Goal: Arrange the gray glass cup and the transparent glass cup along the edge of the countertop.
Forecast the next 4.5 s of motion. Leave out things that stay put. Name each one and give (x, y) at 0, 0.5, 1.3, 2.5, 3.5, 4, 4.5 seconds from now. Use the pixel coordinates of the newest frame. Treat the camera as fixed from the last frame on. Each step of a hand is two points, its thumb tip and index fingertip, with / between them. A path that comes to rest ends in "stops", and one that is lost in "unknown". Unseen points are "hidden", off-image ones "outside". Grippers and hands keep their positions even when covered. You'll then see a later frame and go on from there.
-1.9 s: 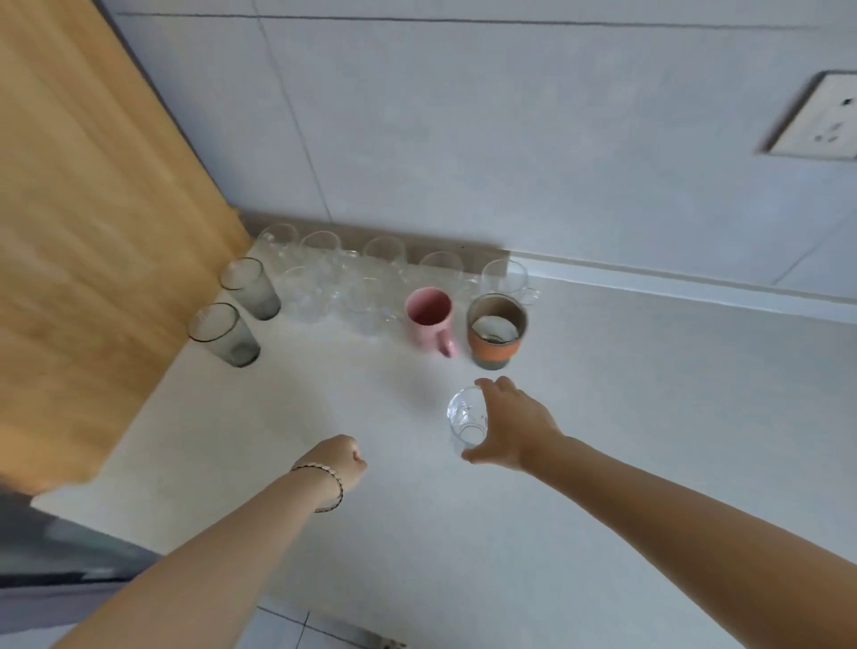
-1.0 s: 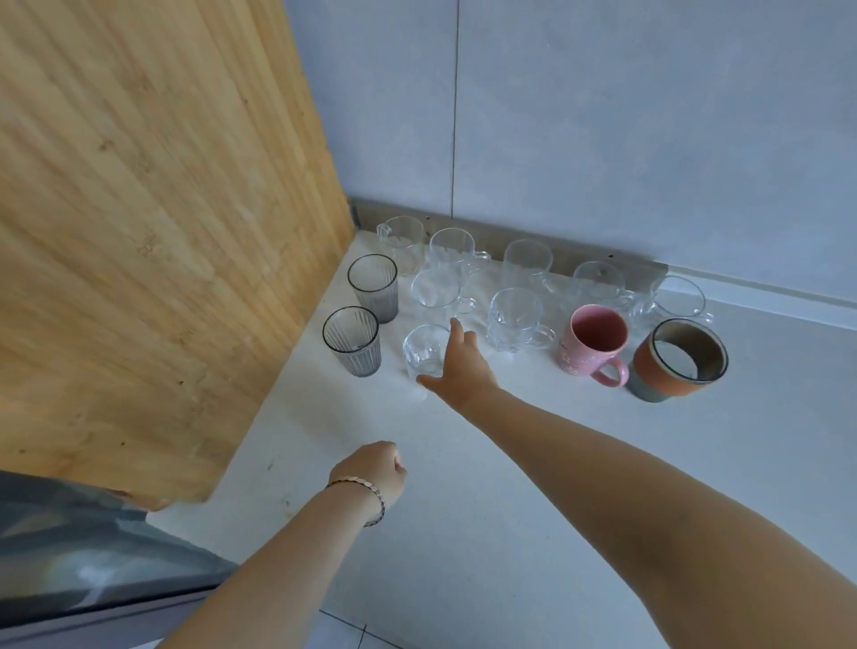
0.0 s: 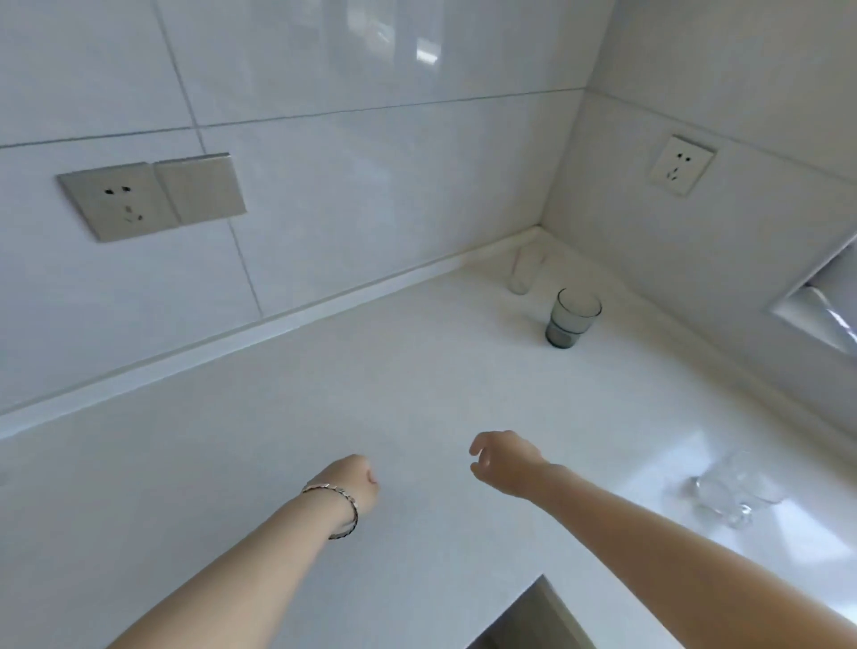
wide gray glass cup: (572, 318) (587, 303) (496, 337) outside outside stops
left hand: (364, 479)/(372, 490) (483, 390)/(493, 395) (397, 434)/(407, 438) outside (72, 636)/outside (424, 408)/(431, 414) (458, 341)/(462, 349)
right hand: (474, 460)/(470, 451) (576, 328)/(595, 304) (486, 359)/(490, 310) outside (254, 557)/(268, 527) (520, 374)/(514, 367) (528, 273)/(544, 253)

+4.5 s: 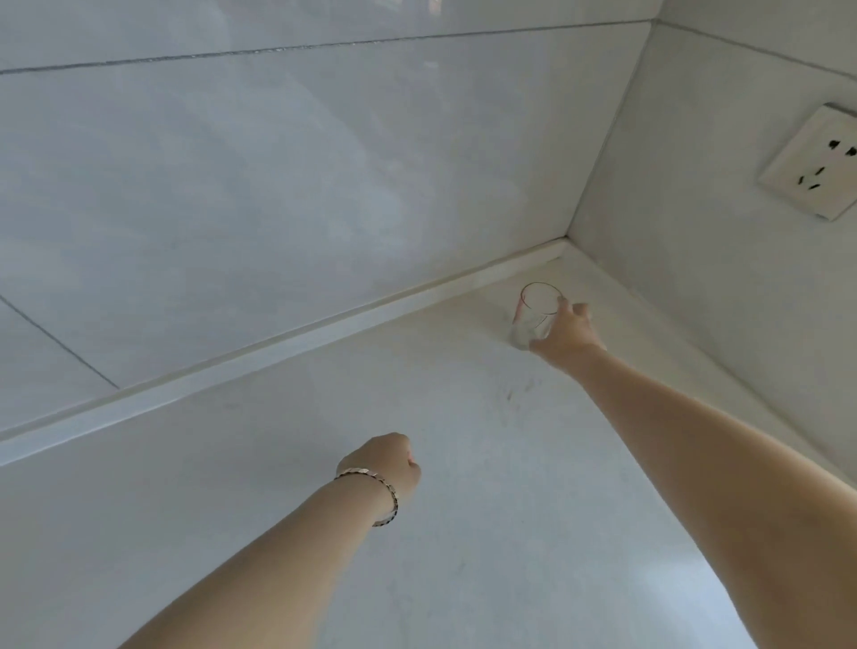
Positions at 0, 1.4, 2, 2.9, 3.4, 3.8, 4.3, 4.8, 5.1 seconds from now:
clear glass with red print: (536, 314) outside outside outside stops
left hand: (399, 454)/(408, 462) outside unknown
right hand: (530, 334)/(560, 299) outside unknown

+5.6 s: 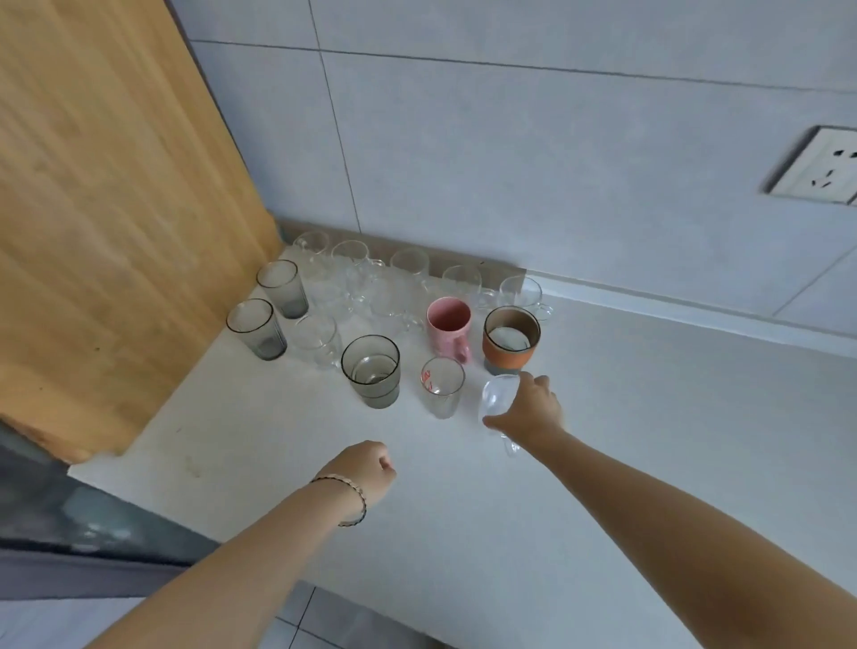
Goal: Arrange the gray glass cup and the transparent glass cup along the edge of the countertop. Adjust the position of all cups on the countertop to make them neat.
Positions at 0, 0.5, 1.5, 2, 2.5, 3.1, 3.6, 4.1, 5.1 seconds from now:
large clear glass mug: (502, 404) (498, 402) hidden hidden hidden hidden (494, 386) stops
left hand: (382, 461)/(387, 474) (385, 395)/(389, 407) (305, 245)/(293, 234) (299, 262)/(324, 240) (309, 258)/(321, 232) (303, 259)/(318, 231) (365, 245)/(382, 217) (413, 274)/(417, 252) (407, 255)/(410, 248)
right hand: (482, 419)/(518, 380) (464, 377)/(493, 353) (342, 255)/(361, 240) (333, 264)/(365, 241) (330, 261)/(365, 239) (326, 256)/(363, 235) (438, 274)/(455, 262) (435, 288)/(466, 262) (496, 290)/(540, 280)

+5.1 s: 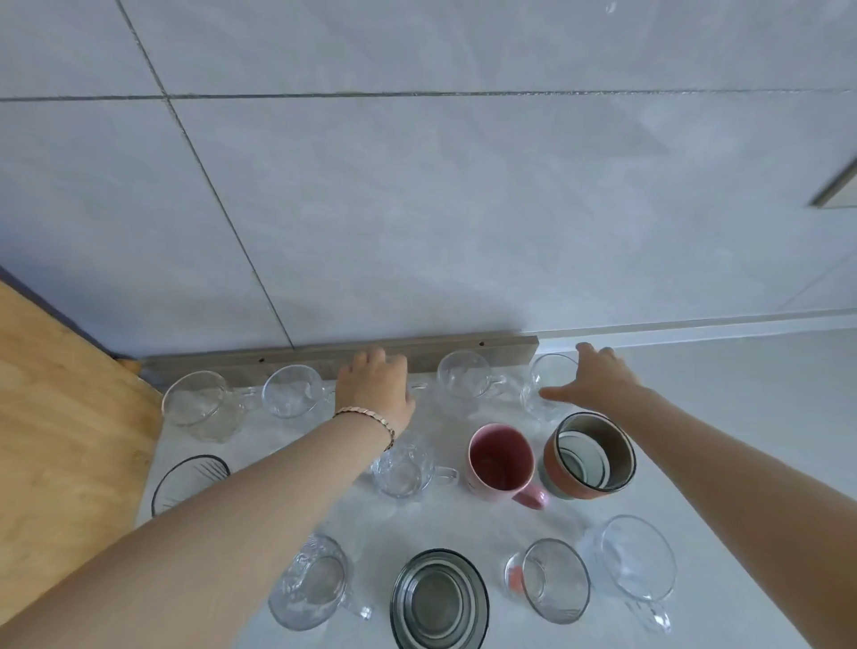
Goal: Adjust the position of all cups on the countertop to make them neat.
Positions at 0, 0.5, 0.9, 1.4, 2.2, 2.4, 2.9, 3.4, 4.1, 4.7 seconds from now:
ribbed gray tumbler: (190, 486) (190, 486) (190, 486) (201, 498) (178, 497) stops
clear glass mug: (294, 474) (294, 474) (294, 474) (289, 473) (274, 476) stops
clear glass mug: (403, 468) (403, 468) (403, 468) (403, 468) (403, 468) (403, 468) (403, 468) (394, 467) (384, 463) (384, 461)
pink ceramic mug: (499, 460) (499, 460) (499, 460) (499, 460) (499, 460) (499, 460) (472, 465) (488, 459) (481, 454) (466, 451)
left hand: (403, 383)/(396, 366) (380, 426)/(380, 428) (287, 482)/(294, 445) (222, 515)/(178, 449) (194, 514)/(169, 453) (195, 514)/(170, 453) (338, 494)/(340, 430) (405, 496)/(390, 436) (398, 492)/(377, 427) (400, 492)/(378, 425)
right hand: (537, 391)/(576, 355) (532, 398)/(549, 344) (435, 432)/(427, 382) (263, 523)/(307, 436) (252, 520)/(281, 435) (253, 523)/(284, 433) (443, 482)/(463, 419) (464, 479)/(493, 408) (471, 496)/(497, 412) (460, 485)/(463, 406)

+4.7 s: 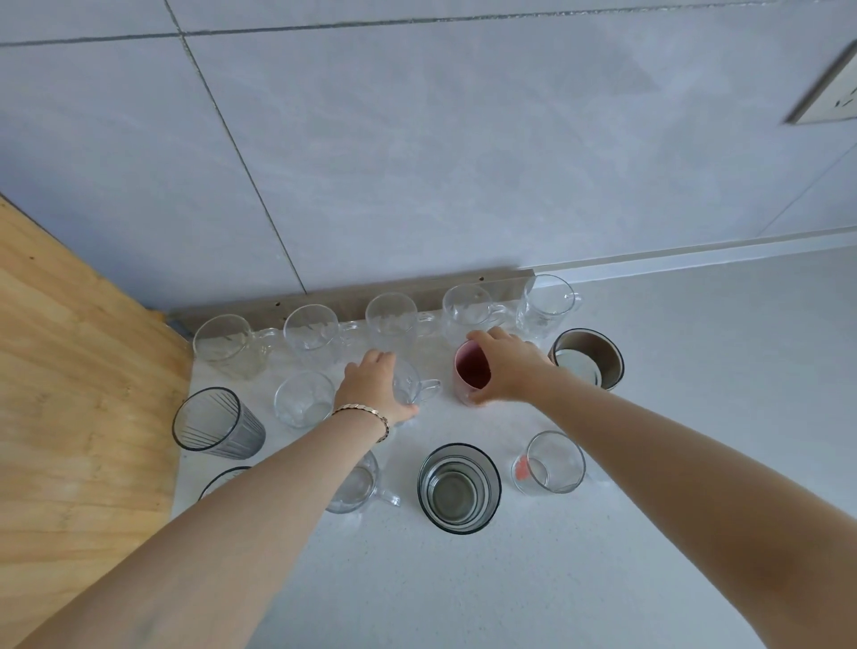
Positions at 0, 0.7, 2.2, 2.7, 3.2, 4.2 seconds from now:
pink ceramic mug: (473, 371) (490, 373) stops
glass with orange sleeve: (585, 361) (571, 375) (580, 356) stops
ribbed gray tumbler: (224, 483) (224, 483) (224, 483) (246, 505) (211, 529) (209, 538)
thick clear glass mug: (354, 483) (354, 483) (354, 483) (332, 480) (304, 504) (309, 512)
left hand: (417, 405)/(392, 352) (414, 382)/(399, 345) (301, 469)/(307, 444) (260, 534)/(224, 460) (221, 565)/(202, 489) (479, 523)/(444, 436)
right hand: (469, 397)/(468, 332) (527, 364)/(562, 294) (412, 414)/(429, 344) (305, 520)/(333, 443) (296, 554)/(311, 455) (535, 508)/(549, 423)

